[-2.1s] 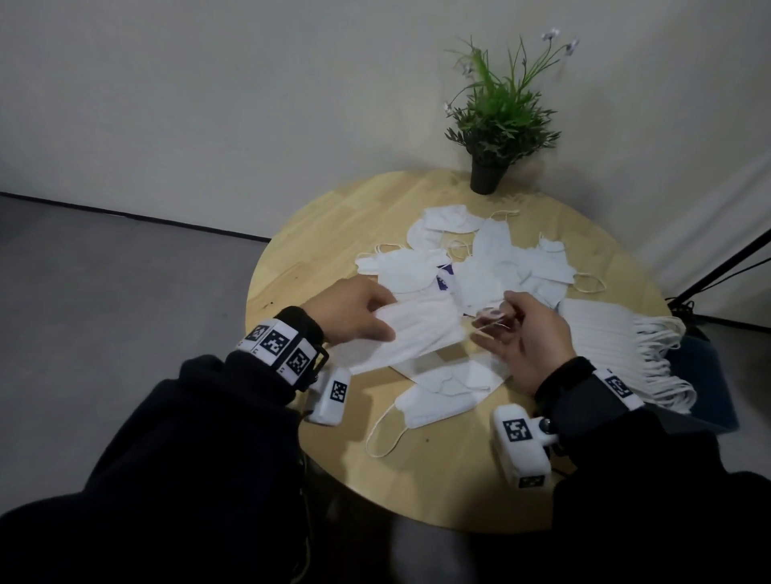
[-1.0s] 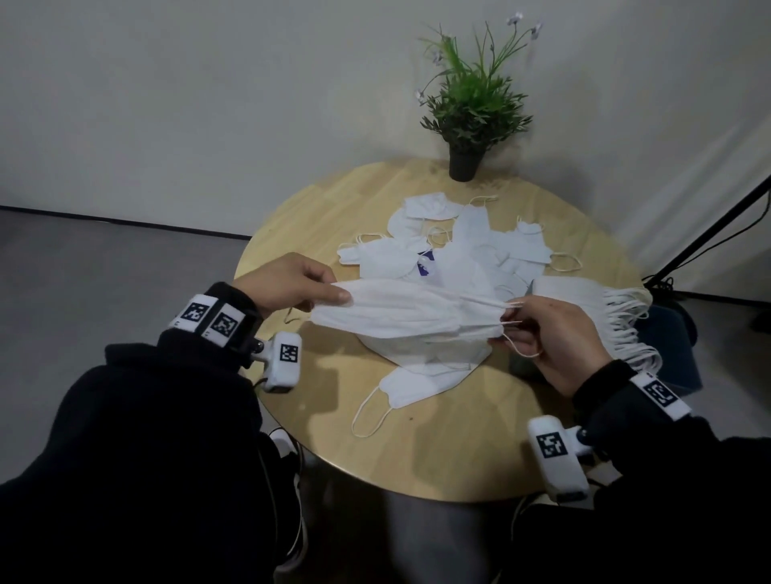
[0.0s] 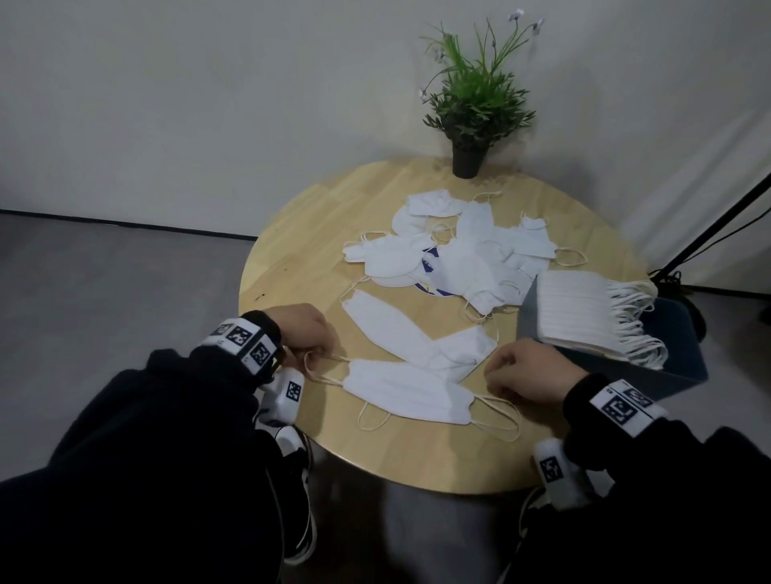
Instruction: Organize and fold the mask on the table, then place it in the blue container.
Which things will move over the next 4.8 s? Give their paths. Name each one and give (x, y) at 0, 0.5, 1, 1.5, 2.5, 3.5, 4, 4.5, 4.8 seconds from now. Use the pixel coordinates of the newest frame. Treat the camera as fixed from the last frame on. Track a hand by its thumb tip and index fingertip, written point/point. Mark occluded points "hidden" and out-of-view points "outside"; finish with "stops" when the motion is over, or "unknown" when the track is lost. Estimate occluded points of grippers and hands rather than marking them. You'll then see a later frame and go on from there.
white folded face mask: (388, 325) (401, 331) (341, 240) (366, 253) (383, 257) (361, 244) (424, 261) (390, 256) (382, 261)
white folded face mask: (464, 350) (437, 350) (441, 299) (462, 243) (429, 272) (465, 255) (455, 255) (390, 251) (384, 255)
left hand: (320, 351)/(318, 355) (372, 331)/(401, 302) (344, 253)/(321, 265) (370, 257)/(365, 262) (342, 271)/(369, 257) (361, 247)/(358, 243) (429, 275)/(419, 270) (395, 274)/(386, 263) (387, 276)/(379, 257)
right hand: (500, 384)/(491, 384) (476, 345)/(455, 329) (494, 300)/(484, 287) (517, 276)/(514, 254) (445, 296)/(432, 284) (449, 289)/(458, 285) (440, 279)/(438, 264) (469, 264)/(460, 261) (488, 243)/(486, 274)

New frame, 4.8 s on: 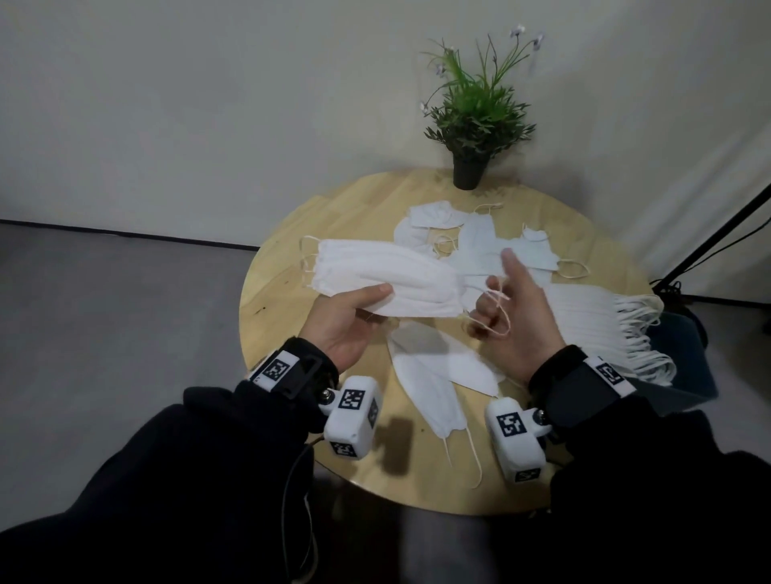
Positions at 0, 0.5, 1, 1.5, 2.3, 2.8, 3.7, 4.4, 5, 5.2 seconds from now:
white folded face mask: (426, 380) (426, 380) (426, 380) (426, 380) (426, 380) (426, 380) (362, 324) (361, 342) (390, 340) (394, 336)
white folded face mask: (388, 278) (404, 295) (400, 341) (409, 356) (368, 361) (385, 380) (355, 397) stops
white folded face mask: (398, 282) (413, 298) (410, 342) (416, 358) (376, 364) hidden hidden hidden hidden hidden
white folded face mask: (461, 360) (461, 360) (461, 360) (461, 360) (461, 360) (461, 360) (429, 400) (434, 376) (435, 347) (406, 338)
left hand: (392, 292)/(382, 271) (295, 237)/(295, 246) (341, 336)/(330, 332) (344, 373)/(335, 369) (299, 318)/(298, 303) (374, 395)/(387, 348) (355, 292)/(336, 262) (360, 313)/(346, 284) (388, 312)/(371, 279) (389, 311)/(359, 278)
right hand: (493, 258)/(492, 289) (472, 320)/(486, 331) (469, 330)/(476, 337) (468, 341)/(475, 346) (459, 384)/(467, 392) (456, 382)/(452, 351) (428, 361)/(449, 358) (460, 386)/(456, 366) (442, 317)/(433, 321) (423, 327)/(423, 312)

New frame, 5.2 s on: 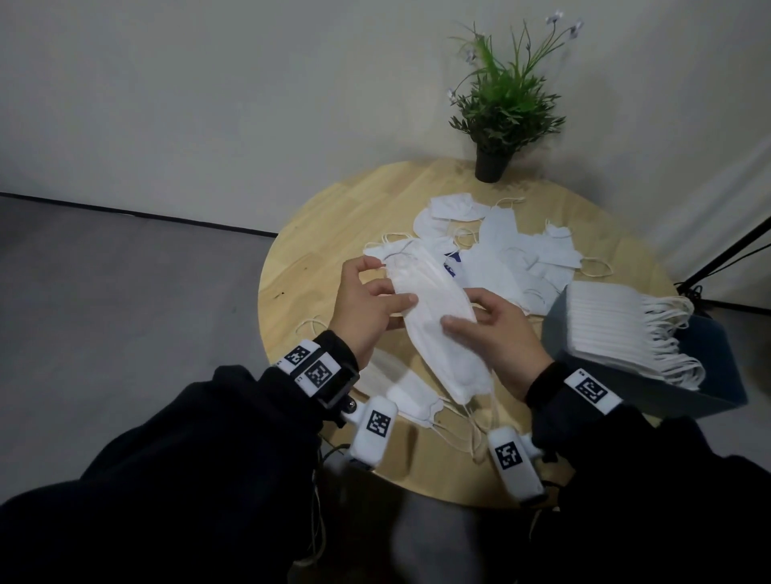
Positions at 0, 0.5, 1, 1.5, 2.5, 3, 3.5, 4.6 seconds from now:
white folded face mask: (438, 325) (434, 339) (380, 330) (385, 353) (418, 372) (422, 372) (422, 372) (439, 378)
white folded face mask: (446, 328) (437, 342) (383, 334) (388, 357) hidden hidden hidden hidden
white folded face mask: hidden hidden hidden hidden hidden (485, 276) (485, 276) (467, 282)
left hand: (413, 302)/(383, 266) (391, 300)/(395, 272) (308, 246)/(303, 249) (297, 305)/(293, 287) (384, 393)/(406, 341) (375, 371)/(390, 345) (378, 376)/(396, 348) (447, 300)/(437, 296)
right hand: (447, 319)/(447, 304) (449, 333)/(443, 326) (457, 368)/(454, 367) (476, 402)/(468, 394) (451, 409)/(448, 362) (459, 407)/(455, 361) (451, 406)/(448, 357) (482, 315)/(489, 300)

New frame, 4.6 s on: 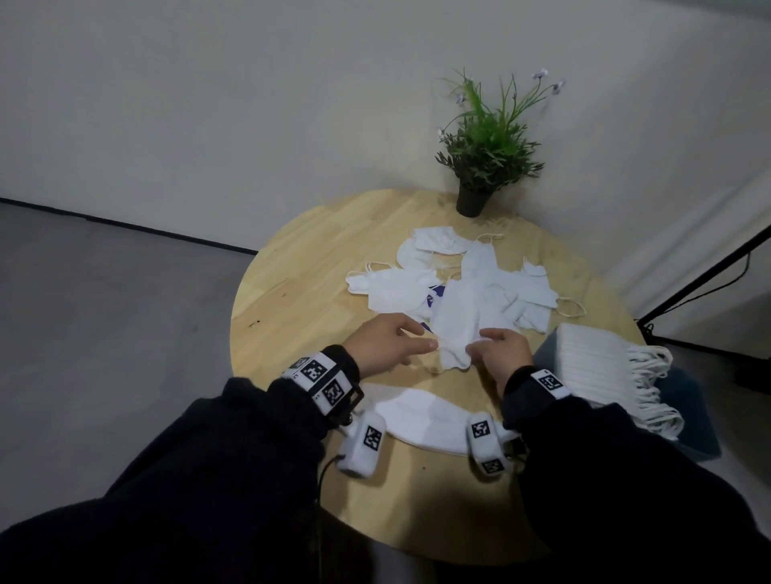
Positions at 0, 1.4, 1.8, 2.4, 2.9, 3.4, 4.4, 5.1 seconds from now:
white folded face mask: (455, 320) (356, 230) (344, 220) (340, 206) (398, 254) (424, 283) (421, 293) (439, 302)
small bunch of white masks: (481, 267) hidden (441, 284) (451, 235) (480, 331) (496, 327) (502, 308) (469, 296)
left hand: (437, 340)/(425, 334) (368, 239)/(364, 228) (349, 221)/(347, 213) (343, 217)/(344, 207) (395, 260)/(400, 256) (412, 280)/(416, 287) (426, 300)/(418, 305) (432, 296)/(431, 294)
right hand: (468, 353)/(475, 338) (424, 291)/(451, 287) (435, 284)/(442, 274) (452, 236)/(455, 232) (509, 322)/(495, 322) (520, 312)/(516, 301) (490, 305)/(490, 288) (495, 310)/(483, 297)

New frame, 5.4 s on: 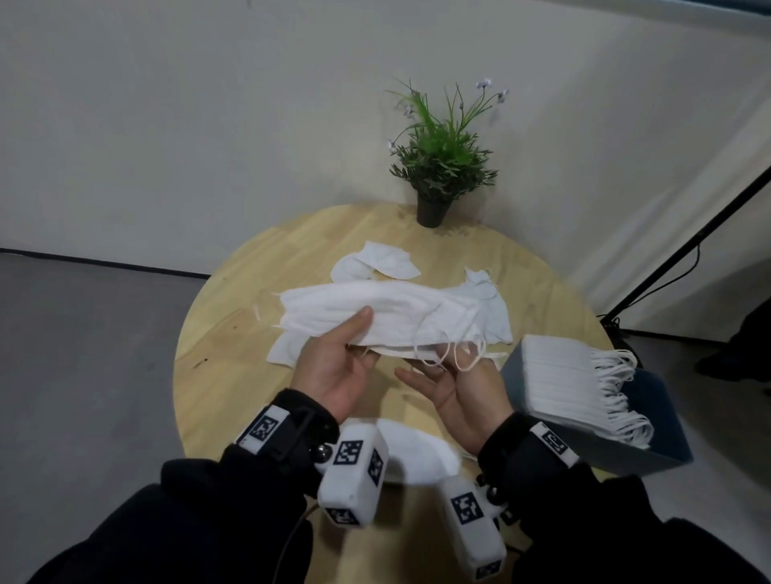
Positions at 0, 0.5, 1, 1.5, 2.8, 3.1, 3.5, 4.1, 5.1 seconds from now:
white folded face mask: (376, 313) (328, 289) (335, 306) (343, 308) (427, 386) (423, 388) (440, 374) (381, 349) (392, 456)
small bunch of white masks: (392, 321) (343, 299) (339, 311) (346, 313) (429, 390) (425, 392) (443, 377) (383, 353) (391, 462)
left hand: (374, 315)/(370, 304) (337, 296)/(330, 277) (325, 294)/(327, 287) (340, 313)/(300, 262) (354, 381)/(365, 349) (357, 400)/(363, 387) (355, 368)/(348, 372) (215, 265)/(220, 256) (327, 424)/(330, 378)
right hand: (436, 338)/(425, 323) (448, 313)/(437, 323) (418, 359)/(408, 349) (381, 364)/(383, 364) (510, 338)/(533, 357) (506, 337)/(530, 354) (536, 334)/(558, 355) (511, 396)/(516, 375) (452, 479)/(455, 421)

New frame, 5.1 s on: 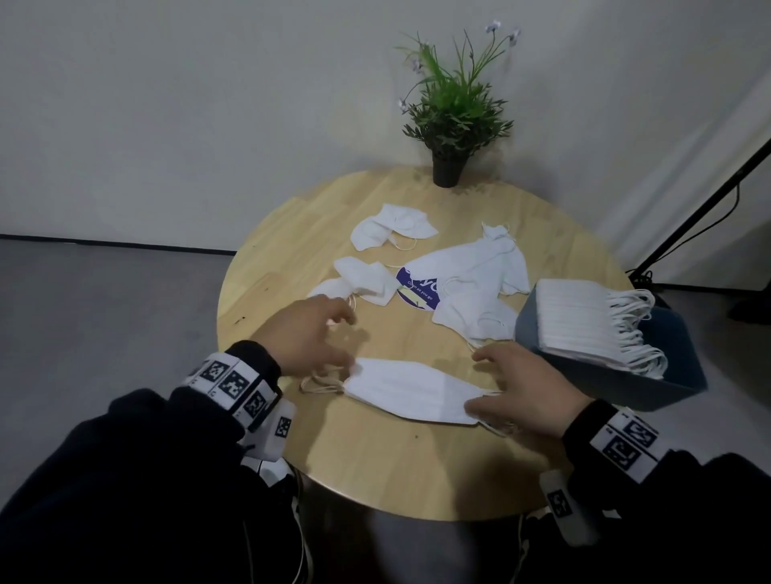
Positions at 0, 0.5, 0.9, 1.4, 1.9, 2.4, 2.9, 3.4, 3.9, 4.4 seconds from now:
white folded face mask: (452, 261) (452, 261) (452, 261) (452, 261) (482, 264) (414, 211) (324, 209) (326, 205) (310, 203) (329, 219)
white folded face mask: hidden hidden hidden hidden hidden (435, 274) (426, 271) (423, 212) (422, 204) (441, 227)
left hand: (352, 364)/(353, 325) (371, 402)/(386, 364) (366, 405)/(383, 370) (393, 382)/(393, 328) (482, 271)/(473, 238) (426, 225)/(416, 216) (334, 215)/(333, 208) (334, 231)/(334, 213) (322, 216)/(333, 196) (345, 231)/(327, 233)
right hand: (467, 408)/(471, 360) (454, 418)/(433, 351) (455, 412)/(434, 351) (442, 349)/(453, 322) (456, 331)/(454, 330) (456, 302)/(457, 290) (417, 260)/(445, 265) (428, 221)/(424, 206) (444, 220)/(427, 206) (432, 237)/(432, 240)

